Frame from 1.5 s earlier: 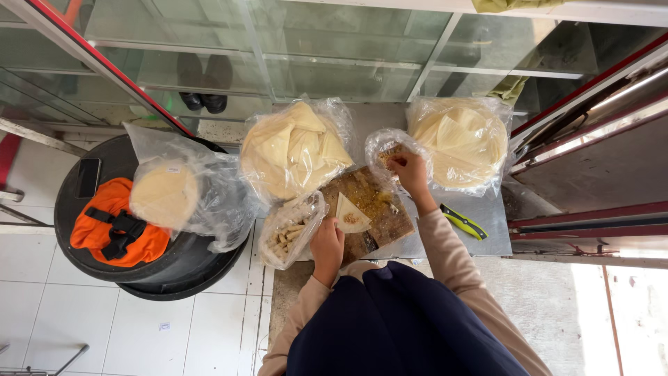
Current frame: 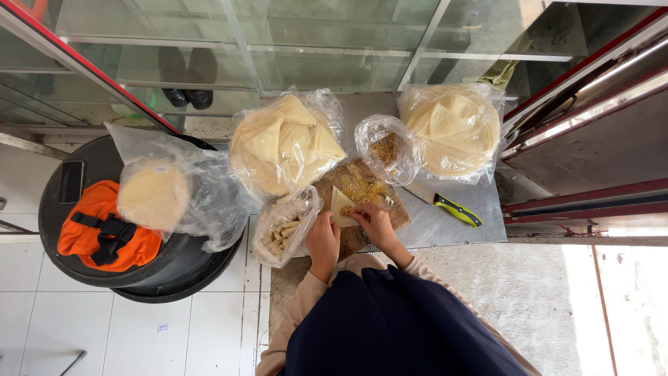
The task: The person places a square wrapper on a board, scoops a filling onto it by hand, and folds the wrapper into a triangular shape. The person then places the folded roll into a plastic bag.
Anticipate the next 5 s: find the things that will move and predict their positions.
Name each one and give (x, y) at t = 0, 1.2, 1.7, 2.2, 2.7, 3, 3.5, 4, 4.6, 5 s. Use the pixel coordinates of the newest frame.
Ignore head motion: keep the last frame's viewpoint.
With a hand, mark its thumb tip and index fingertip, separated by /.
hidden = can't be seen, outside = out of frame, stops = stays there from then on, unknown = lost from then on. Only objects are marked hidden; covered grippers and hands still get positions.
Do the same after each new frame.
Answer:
left hand: (335, 223)/(331, 215) (344, 221)/(344, 213) (343, 227)/(348, 212) (343, 224)/(345, 212) (344, 214)/(343, 209) (344, 212)/(342, 208) (349, 216)/(346, 211) (348, 215)/(348, 210) stops
right hand: (353, 215)/(354, 211) (357, 220)/(358, 217) (361, 229)/(354, 219) (358, 221)/(355, 215) (355, 207)/(354, 202) (355, 207)/(355, 203) (355, 215)/(353, 207) (355, 211)/(354, 207) (356, 215)/(355, 208) (353, 209)/(352, 206)

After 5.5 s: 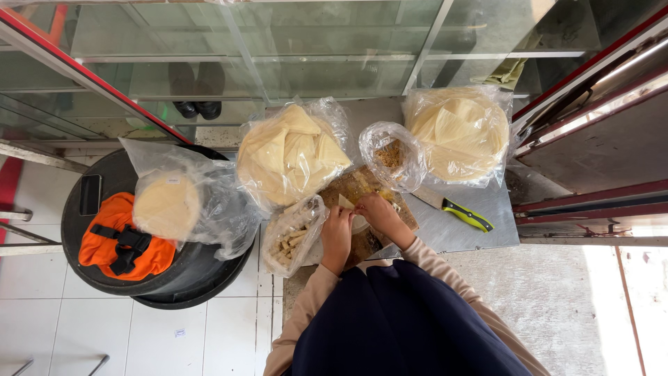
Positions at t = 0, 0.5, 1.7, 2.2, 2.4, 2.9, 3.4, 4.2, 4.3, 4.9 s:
triangular pastry wrapper: (348, 208) (348, 206) (346, 203) (346, 201) (343, 199) (342, 197) (342, 196) (294, 230) hidden hidden
left hand: (354, 215)/(351, 214) (350, 211)/(350, 210) (349, 210)/(346, 211) (349, 208)/(348, 204) (346, 205)/(344, 203) (343, 204)/(342, 198) (343, 206)/(337, 195) (344, 227)/(333, 213) (341, 226)/(332, 211) (342, 221)/(339, 221)
right hand: (356, 212)/(357, 210) (358, 215)/(356, 212) (353, 208)/(354, 206) (351, 206)/(353, 202) (350, 201)/(351, 199) (348, 201)/(349, 197) (345, 197)/(349, 194) (298, 240)/(292, 230) (302, 235)/(297, 225) (397, 195)/(394, 196)

